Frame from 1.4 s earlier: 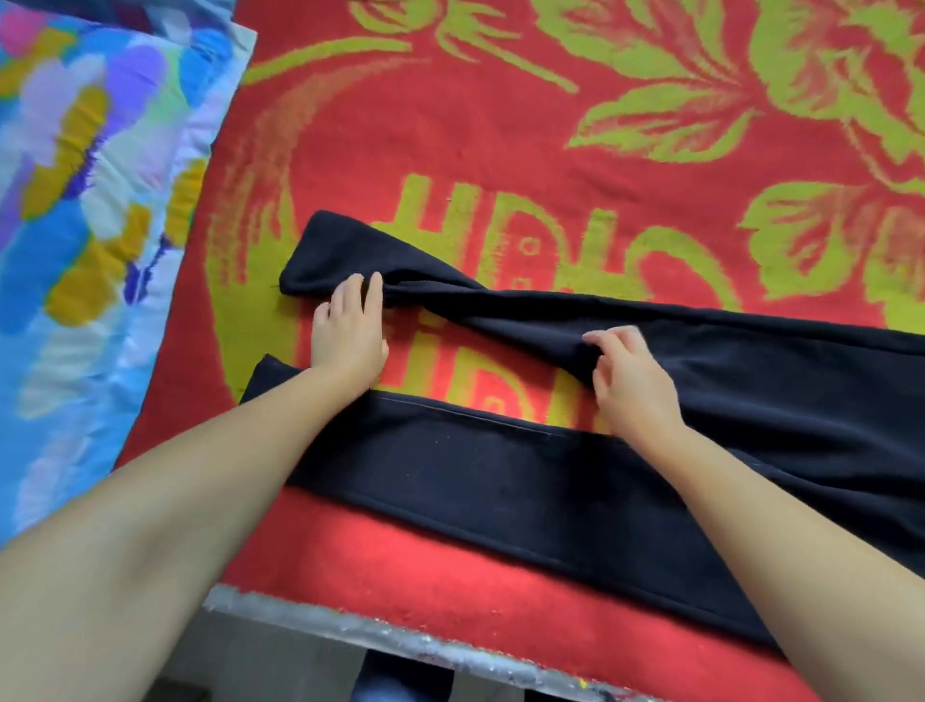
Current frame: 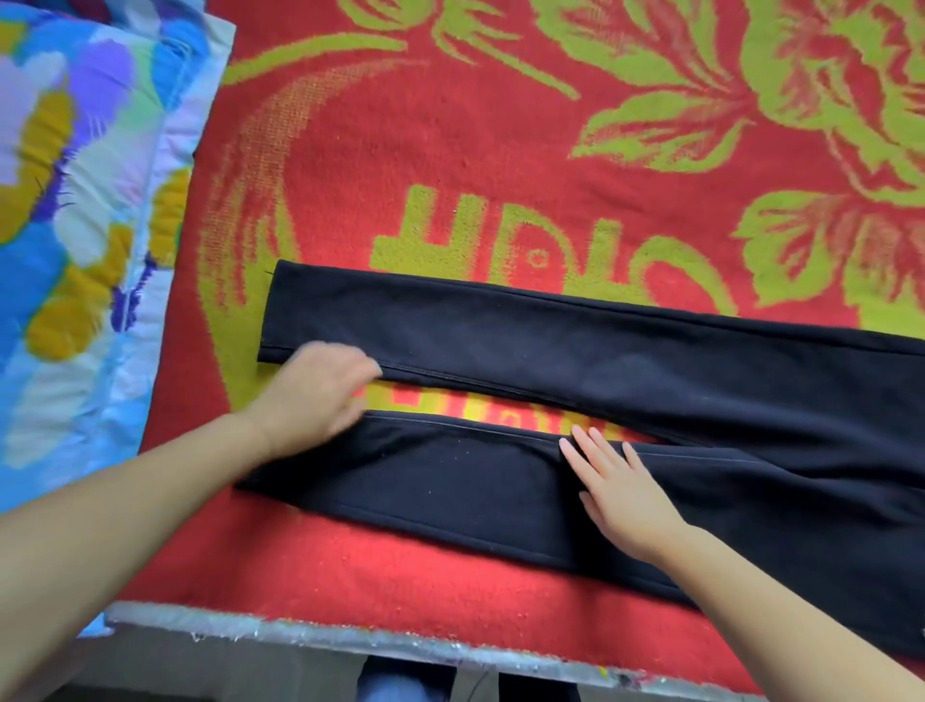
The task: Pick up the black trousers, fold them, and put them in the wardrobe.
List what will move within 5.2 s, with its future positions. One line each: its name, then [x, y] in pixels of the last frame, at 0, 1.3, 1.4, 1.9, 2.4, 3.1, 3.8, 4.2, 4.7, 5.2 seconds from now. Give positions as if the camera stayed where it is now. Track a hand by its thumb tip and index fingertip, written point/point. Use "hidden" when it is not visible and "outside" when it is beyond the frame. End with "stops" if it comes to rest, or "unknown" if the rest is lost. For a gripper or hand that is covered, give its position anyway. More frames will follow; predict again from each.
black trousers: [665, 441] [664, 508] [668, 509] [639, 490] [735, 533] [713, 521] [654, 520] [641, 517] [531, 502] [517, 493]
left hand: [364, 398]/[368, 372] [297, 516]/[332, 475] [378, 493]/[388, 476] [747, 470]/[721, 445] [701, 619]/[727, 594] [762, 592]/[743, 560] [724, 523]/[697, 466] [752, 482]/[719, 467] [491, 469]/[479, 453] [499, 459]/[501, 450]
right hand: [595, 513]/[573, 449] [617, 558]/[584, 528] [634, 540]/[593, 517] [912, 403]/[860, 360] outside outside [834, 549]/[826, 512] [851, 545]/[835, 512] [576, 544]/[570, 471] [629, 499]/[621, 462]

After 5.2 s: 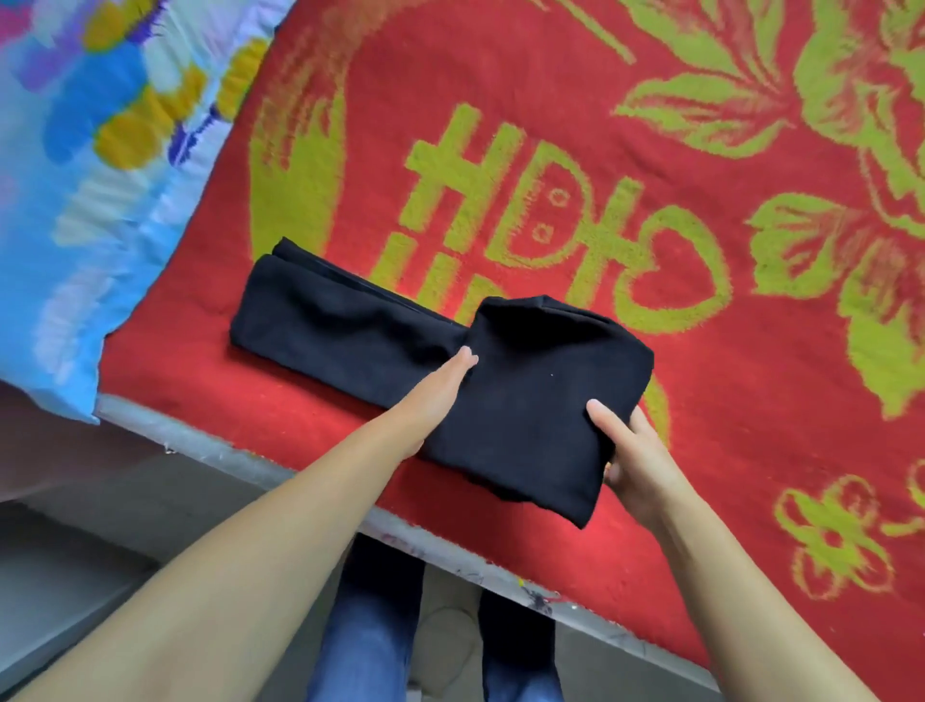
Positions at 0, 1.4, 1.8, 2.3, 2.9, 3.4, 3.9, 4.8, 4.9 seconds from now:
black trousers: [484, 384] [304, 317] [302, 319] [299, 322] [230, 324] outside outside outside outside
left hand: [476, 341]/[480, 355] [342, 376]/[297, 356] [291, 344]/[233, 332] [410, 381]/[329, 339] [284, 413]/[245, 336] outside outside outside outside
right hand: [583, 402]/[585, 380] [366, 352]/[343, 317] [324, 323]/[288, 302] [439, 338]/[354, 331] [329, 317]/[256, 315] outside outside outside outside

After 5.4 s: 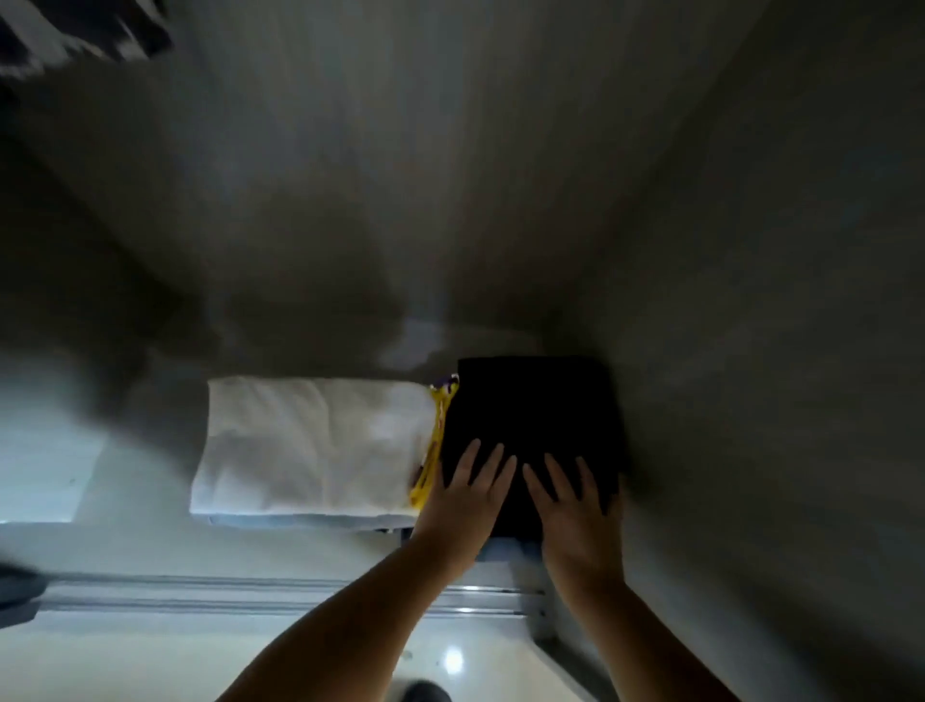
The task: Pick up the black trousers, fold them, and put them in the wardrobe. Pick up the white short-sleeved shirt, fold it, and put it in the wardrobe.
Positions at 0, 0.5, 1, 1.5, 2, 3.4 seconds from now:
black trousers: [532, 441] [543, 460] [543, 460] [543, 460] hidden hidden
left hand: [487, 507]/[500, 464] [486, 552]/[501, 469] unknown
right hand: [543, 555]/[534, 489] [563, 521]/[561, 465] unknown

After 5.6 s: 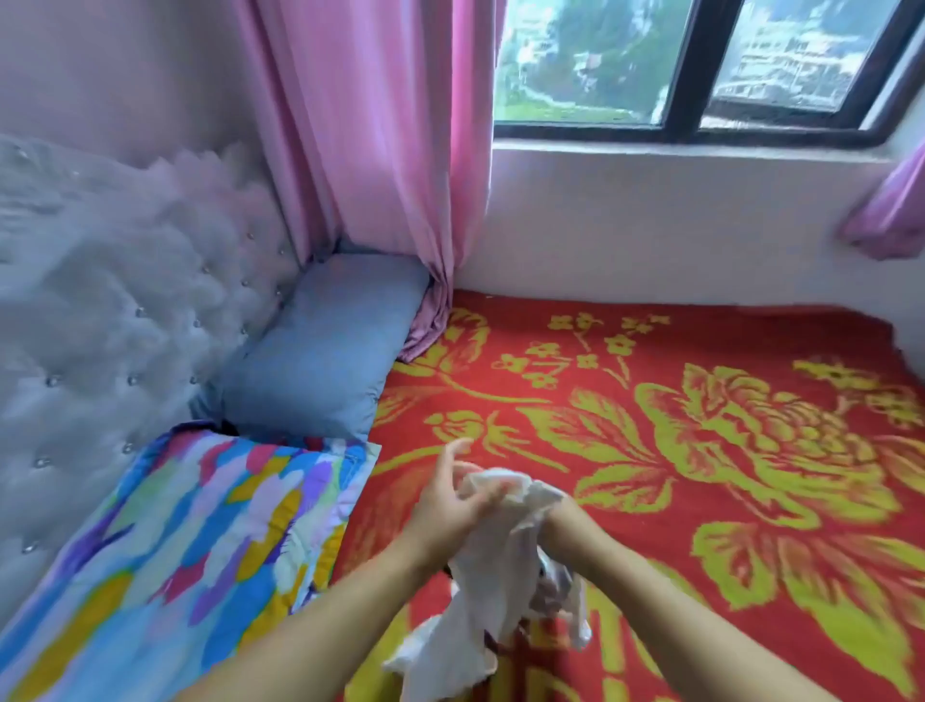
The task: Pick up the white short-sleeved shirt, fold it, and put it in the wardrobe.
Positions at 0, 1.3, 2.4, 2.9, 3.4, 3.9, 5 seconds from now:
white short-sleeved printed shirt: [494, 579] [728, 513] [681, 506] [762, 524] [655, 502] [627, 453] [431, 450]
left hand: [520, 491]/[489, 452] [838, 369]/[829, 348] [480, 258]/[491, 270] [585, 83]/[455, 185] [725, 175]/[766, 208] [789, 196]/[843, 17] [444, 103]/[536, 105]
right hand: [502, 504]/[489, 493] outside outside unknown

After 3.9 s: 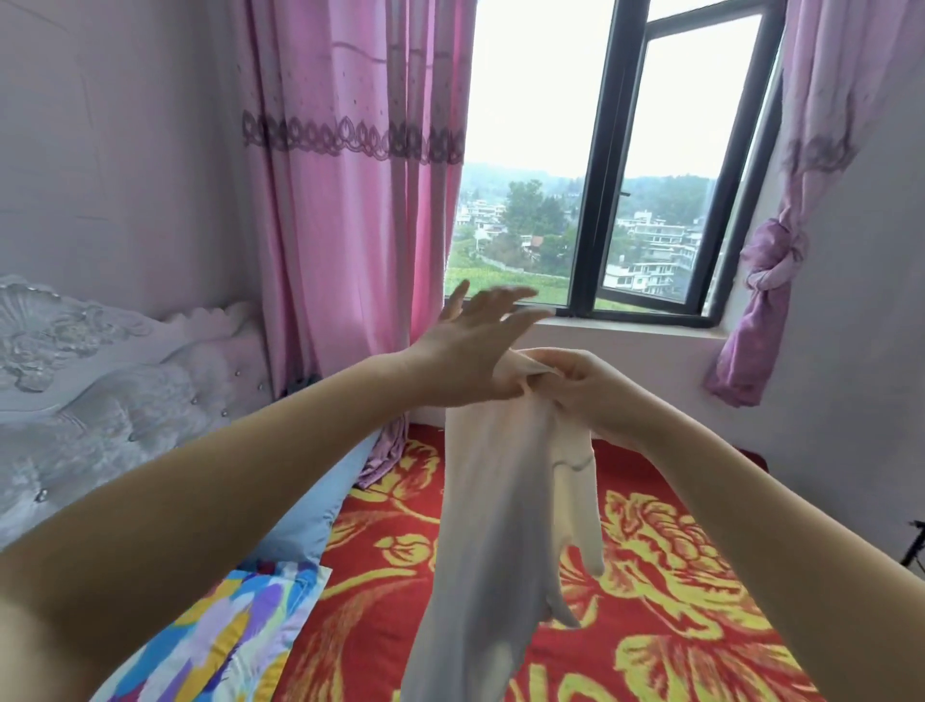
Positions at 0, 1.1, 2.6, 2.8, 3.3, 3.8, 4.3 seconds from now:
white short-sleeved printed shirt: [499, 514] [387, 508] [529, 556] outside outside outside outside
left hand: [524, 383]/[537, 324] [399, 339]/[434, 345] [413, 540]/[420, 542] outside outside outside outside
right hand: [525, 379]/[496, 371] [384, 592]/[394, 602] [636, 625]/[615, 605] outside outside outside [577, 630]/[567, 625]

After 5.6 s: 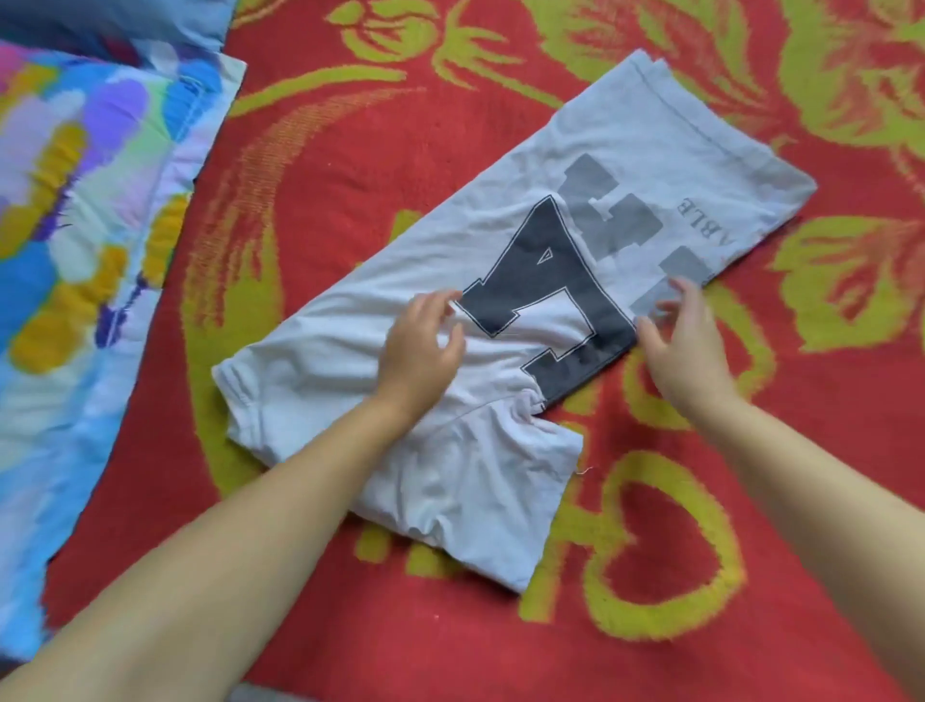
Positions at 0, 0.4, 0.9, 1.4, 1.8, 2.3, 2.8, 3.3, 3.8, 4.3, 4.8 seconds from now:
white short-sleeved printed shirt: [506, 326] [475, 328] [451, 317] [470, 296] [439, 392] [502, 364] [519, 338] [468, 457] [482, 438] [485, 425] [467, 507]
left hand: [458, 331]/[456, 305] [269, 376]/[235, 356] [229, 373]/[237, 378] [245, 367]/[254, 358] [179, 480]/[181, 475] [365, 335]/[382, 311] [319, 399]/[370, 383] [336, 470]/[363, 478] [371, 414]/[368, 434] [374, 567]/[424, 495] [338, 509]/[360, 512]
right hand: [637, 323]/[663, 287] [503, 463]/[523, 480] [432, 395]/[454, 359] [382, 490]/[351, 429] [357, 620]/[291, 560] [486, 487]/[508, 446] [452, 509]/[427, 440] [540, 550]/[533, 513] [557, 506]/[594, 500] [515, 611]/[491, 513] [577, 600]/[544, 597]

